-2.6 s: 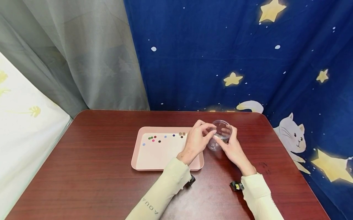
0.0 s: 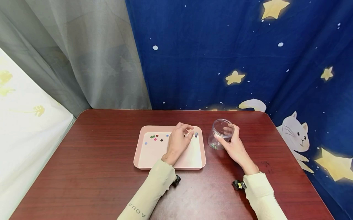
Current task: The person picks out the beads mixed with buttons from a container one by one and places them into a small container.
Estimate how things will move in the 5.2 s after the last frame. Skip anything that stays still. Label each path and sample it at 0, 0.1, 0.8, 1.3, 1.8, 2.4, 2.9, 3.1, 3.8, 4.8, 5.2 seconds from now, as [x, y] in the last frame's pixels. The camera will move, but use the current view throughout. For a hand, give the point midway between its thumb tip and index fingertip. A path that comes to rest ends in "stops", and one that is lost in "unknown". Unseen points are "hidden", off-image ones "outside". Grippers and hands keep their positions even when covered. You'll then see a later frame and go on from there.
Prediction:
left hand: [190, 131] [190, 131] [188, 132] [187, 133] [186, 133] [183, 133] [183, 135] [183, 136] [181, 137] [180, 139] [181, 140]

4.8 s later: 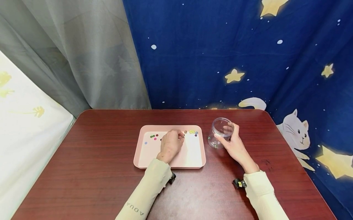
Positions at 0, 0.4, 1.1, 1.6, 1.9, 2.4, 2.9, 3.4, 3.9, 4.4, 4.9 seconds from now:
light brown wooden bead: hidden [184, 135] [186, 135] [188, 133] [190, 131] [192, 129] [194, 129] hidden hidden hidden hidden
left hand: [180, 139] [180, 139] [182, 137] [184, 134] [185, 133] [188, 131] [190, 130] [192, 129] [193, 128] [195, 128] [196, 127]

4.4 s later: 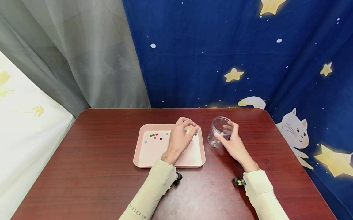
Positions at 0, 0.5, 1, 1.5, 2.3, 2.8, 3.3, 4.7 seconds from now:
left hand: [194, 127] [196, 127] [198, 127] [200, 127] [205, 128] [206, 128] [209, 129] [211, 129]

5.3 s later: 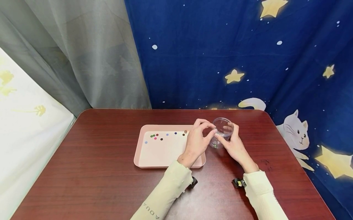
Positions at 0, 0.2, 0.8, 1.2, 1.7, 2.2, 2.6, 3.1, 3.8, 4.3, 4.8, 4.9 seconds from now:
left hand: [213, 129] [213, 129] [214, 130] [215, 130] [216, 129] [216, 129] [215, 129] [213, 128] [207, 130] [203, 131] [200, 132] [200, 132]

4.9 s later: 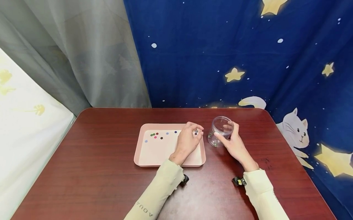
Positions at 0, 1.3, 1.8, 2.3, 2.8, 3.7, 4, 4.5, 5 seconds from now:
left hand: [200, 131] [194, 133] [191, 134] [191, 134] [189, 135] [186, 136] [185, 136] [185, 138] [187, 139]

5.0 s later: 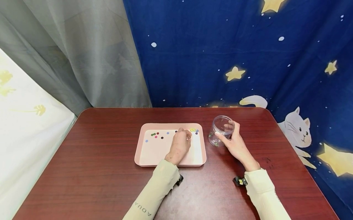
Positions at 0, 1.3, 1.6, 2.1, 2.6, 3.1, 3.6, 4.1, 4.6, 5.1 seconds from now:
light brown wooden bead: [190, 137] [195, 137] [196, 134] [197, 130] hidden hidden hidden hidden hidden hidden
left hand: [187, 139] [191, 138] [192, 135] [193, 131] [195, 129] [198, 128] [200, 129] [201, 129] [202, 130] [204, 131]

